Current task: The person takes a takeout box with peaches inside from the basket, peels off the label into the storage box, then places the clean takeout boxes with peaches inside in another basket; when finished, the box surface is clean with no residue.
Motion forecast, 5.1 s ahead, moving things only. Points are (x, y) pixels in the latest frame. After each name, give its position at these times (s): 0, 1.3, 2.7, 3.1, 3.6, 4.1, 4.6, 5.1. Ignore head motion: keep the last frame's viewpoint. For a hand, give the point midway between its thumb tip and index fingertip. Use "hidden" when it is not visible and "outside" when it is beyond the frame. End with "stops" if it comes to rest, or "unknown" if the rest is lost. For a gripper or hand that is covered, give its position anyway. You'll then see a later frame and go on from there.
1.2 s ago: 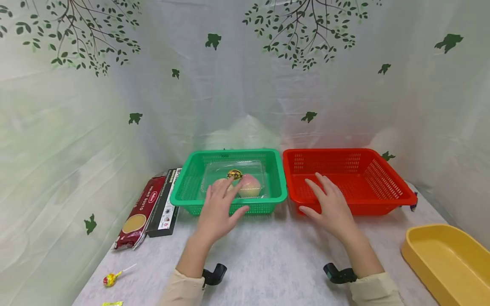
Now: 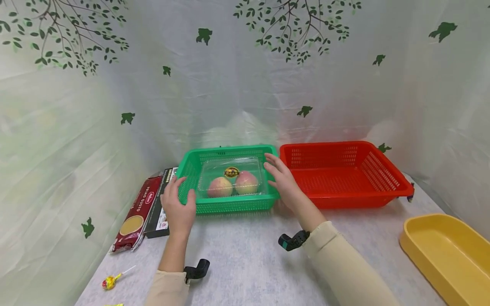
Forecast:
clear plastic takeout box with two peaches: (232, 178) (231, 178) (232, 174) (230, 173) (229, 167) (240, 172) (256, 188) (276, 206)
black and gold oval sticker label: (231, 172) (231, 172) (232, 167) (232, 164) (234, 156) (243, 160) (261, 176) (279, 193)
left hand: (182, 183) (174, 189) stops
right hand: (258, 158) (243, 168) (248, 162) (249, 161) (254, 158) (268, 162) (288, 176) (309, 192)

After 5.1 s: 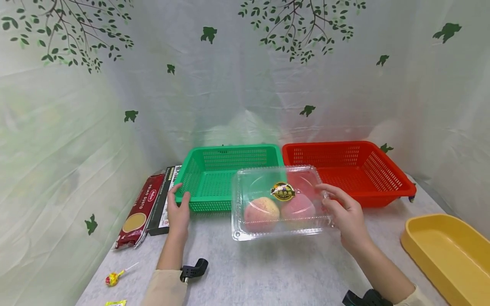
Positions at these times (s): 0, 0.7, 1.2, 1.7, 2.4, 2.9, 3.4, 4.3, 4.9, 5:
clear plastic takeout box with two peaches: (280, 204) (289, 232) (287, 240) (288, 233) stops
black and gold oval sticker label: (283, 191) (291, 220) (288, 227) (290, 223) stops
left hand: (176, 187) (176, 187) (175, 186) (176, 187) (205, 185) (234, 204) (246, 212) (249, 216) stops
right hand: (313, 190) (322, 219) (318, 228) (317, 226) (316, 224) (317, 209) (301, 195) (284, 213) (284, 217) (284, 217)

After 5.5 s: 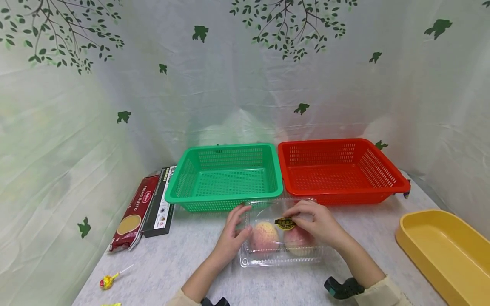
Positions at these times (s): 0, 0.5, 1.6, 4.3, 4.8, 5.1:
black and gold oval sticker label: (286, 224) (286, 224) (347, 194) hidden (421, 238) (421, 238)
right hand: (281, 218) (283, 217) (342, 184) unknown

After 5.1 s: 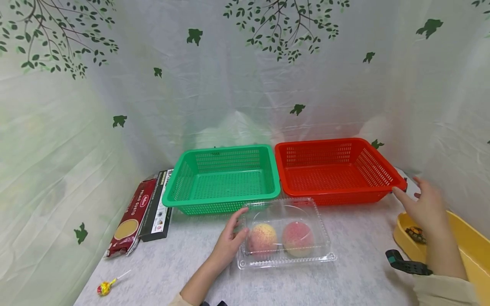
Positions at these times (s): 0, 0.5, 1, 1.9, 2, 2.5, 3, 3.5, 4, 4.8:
clear plastic takeout box with two peaches: (283, 234) (285, 235) (292, 237) (297, 241) (297, 241) (303, 245) (302, 218) (314, 193) (314, 167) (315, 164)
left hand: (241, 217) (243, 216) (248, 215) (248, 222) (248, 222) (251, 220) (249, 198) (258, 174) (263, 151) (279, 145)
right hand: (397, 183) (380, 183) stops

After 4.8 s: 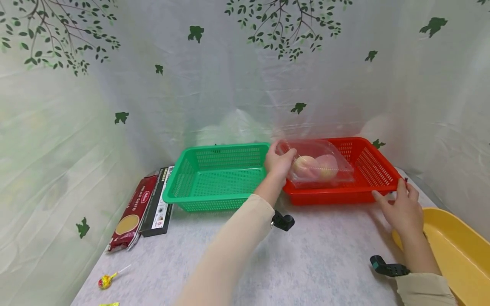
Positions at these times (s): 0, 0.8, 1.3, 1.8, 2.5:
clear plastic takeout box with two peaches: (315, 163) (318, 166) (323, 166) stops
left hand: (280, 144) (297, 154) (301, 167) (300, 172) (301, 176)

